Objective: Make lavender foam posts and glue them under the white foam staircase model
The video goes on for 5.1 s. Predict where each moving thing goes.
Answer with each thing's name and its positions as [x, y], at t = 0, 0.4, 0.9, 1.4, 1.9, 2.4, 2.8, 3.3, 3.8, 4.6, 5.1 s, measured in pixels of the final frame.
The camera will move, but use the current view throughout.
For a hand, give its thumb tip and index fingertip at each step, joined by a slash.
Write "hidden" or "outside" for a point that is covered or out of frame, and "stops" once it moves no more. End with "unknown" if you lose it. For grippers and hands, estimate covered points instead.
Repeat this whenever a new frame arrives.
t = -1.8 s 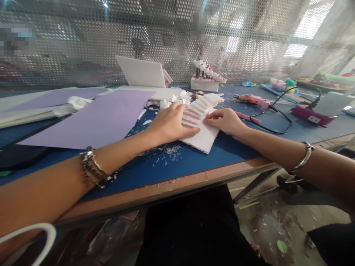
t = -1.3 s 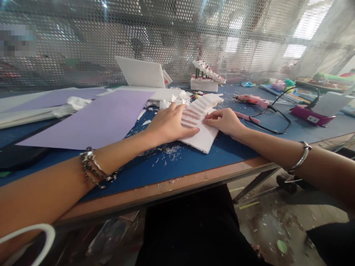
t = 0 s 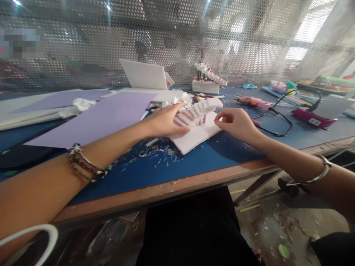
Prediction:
white foam staircase model on base: [197, 123] [198, 126] [198, 126] [198, 126] [198, 126] [198, 125] [198, 113] [201, 113] [196, 126] stops
left hand: [190, 128]/[186, 104] [186, 131]/[197, 113] [182, 133]/[196, 120] [180, 132]/[194, 121] [180, 131]/[193, 123] [188, 134]/[190, 107] [179, 122]/[182, 100] [179, 122]/[184, 99] [181, 132]/[187, 110] [181, 130]/[191, 124] [183, 130]/[192, 122]
right hand: [218, 122]/[217, 123] [208, 97]/[204, 93] [204, 99]/[203, 100] [201, 105]/[201, 109] [200, 106]/[200, 110] [217, 95]/[209, 91] [226, 107]/[210, 81] [222, 102]/[208, 86] [219, 118]/[203, 107] [219, 121]/[200, 112] [217, 122]/[201, 113]

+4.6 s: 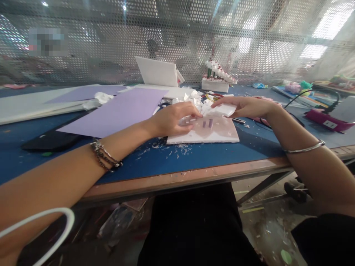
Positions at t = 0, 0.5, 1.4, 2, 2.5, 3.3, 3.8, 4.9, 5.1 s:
white foam staircase model on base: [205, 123] [205, 124] [204, 123] [207, 112] [206, 105] [202, 87] [196, 85] [158, 56] [161, 56]
left hand: [192, 126]/[201, 120] [193, 126]/[202, 118] [193, 128]/[205, 116] [187, 118]/[189, 100] [184, 112]/[189, 86] [171, 88]/[187, 110] [169, 89]/[180, 95] [132, 67]/[139, 72] [138, 69]/[143, 74]
right hand: [228, 119]/[211, 109] [226, 119]/[211, 110] [226, 118]/[210, 106] [225, 104]/[222, 107] [227, 111]/[213, 102] [226, 91]/[218, 92] [221, 96]/[217, 96] [232, 104]/[231, 106] [228, 109]/[227, 111]

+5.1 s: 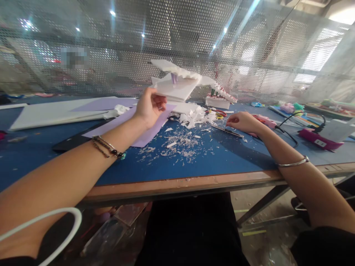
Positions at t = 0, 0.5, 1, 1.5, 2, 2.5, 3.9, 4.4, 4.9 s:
white foam staircase model on base: [177, 83] [184, 87] [200, 98] [208, 105] [208, 105] [202, 111] [201, 129] [197, 134] [195, 134]
left hand: [158, 91]/[161, 94] [167, 96]/[171, 98] [179, 105]/[183, 109] [191, 114]/[193, 122] [187, 106]/[194, 119] [184, 108]/[186, 112] [189, 135]/[196, 115] [192, 135]/[195, 117] [190, 136]/[191, 119]
right hand: [228, 125]/[227, 126] [226, 125]/[225, 126] [223, 116]/[218, 124] [220, 114]/[222, 119] [223, 114]/[222, 116] [221, 112]/[219, 119] [220, 123]/[214, 127] [216, 129]/[212, 132] [219, 125]/[214, 124]

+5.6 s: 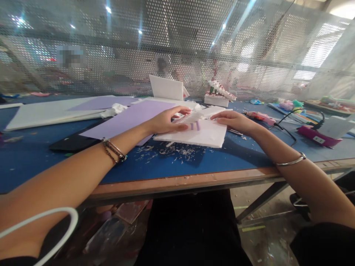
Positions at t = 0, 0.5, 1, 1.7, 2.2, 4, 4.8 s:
white foam staircase model on base: [195, 128] [197, 126] [196, 127] [198, 126] [211, 109] [206, 98] [187, 106]
lavender foam sheet: [135, 120] [135, 120] [135, 120] [135, 120] [135, 120] [135, 120] [143, 100]
left hand: [189, 127]/[191, 112] [188, 121]/[187, 111] [187, 121]/[180, 122] [185, 118]/[185, 123] [176, 106]/[174, 111] [125, 126]/[118, 109] [162, 127]/[166, 133]
right hand: [216, 121]/[211, 121] [216, 122]/[215, 122] [217, 123]/[214, 124] [217, 124]/[213, 124] [228, 110]/[226, 108] [222, 102]/[220, 101] [201, 113]/[198, 114]

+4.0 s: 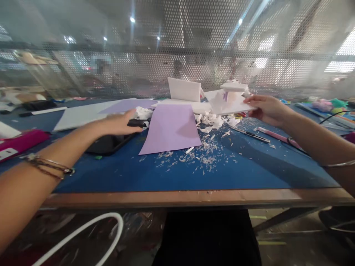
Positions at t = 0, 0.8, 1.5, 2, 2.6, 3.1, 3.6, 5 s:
white foam staircase model on base: [229, 99] [206, 108] [207, 107] [207, 110] [183, 81] [170, 101] [174, 104] [174, 104]
lavender foam sheet: [172, 127] [169, 119] [170, 121] [169, 117] [170, 116] [170, 116] [169, 125] [206, 105]
left hand: [146, 128]/[140, 112] [183, 133]/[187, 139] [180, 141]/[182, 151] [181, 143]/[183, 147] [179, 140]/[184, 139] [178, 140]/[183, 138] [161, 125]/[157, 113] [198, 135]/[211, 135]
right hand: [247, 104]/[245, 103] [221, 116]/[218, 116] [229, 121]/[225, 120] [219, 125]/[215, 121] [198, 89]/[192, 89] [188, 99]/[179, 99] [226, 117]/[225, 122] [227, 130]/[226, 136]

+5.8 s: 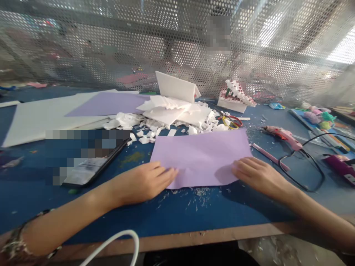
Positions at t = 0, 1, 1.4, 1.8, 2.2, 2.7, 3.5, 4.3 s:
lavender foam sheet: [201, 158] [200, 151] [199, 151] [198, 151] [197, 151] [197, 151] [199, 150] [200, 153]
right hand: [242, 173]/[234, 172] [232, 155]/[236, 159] [231, 154]/[237, 156] [230, 154]/[237, 156] [232, 154]/[238, 156] [226, 157]/[229, 155] [222, 155]/[226, 156] [212, 169]/[197, 154]

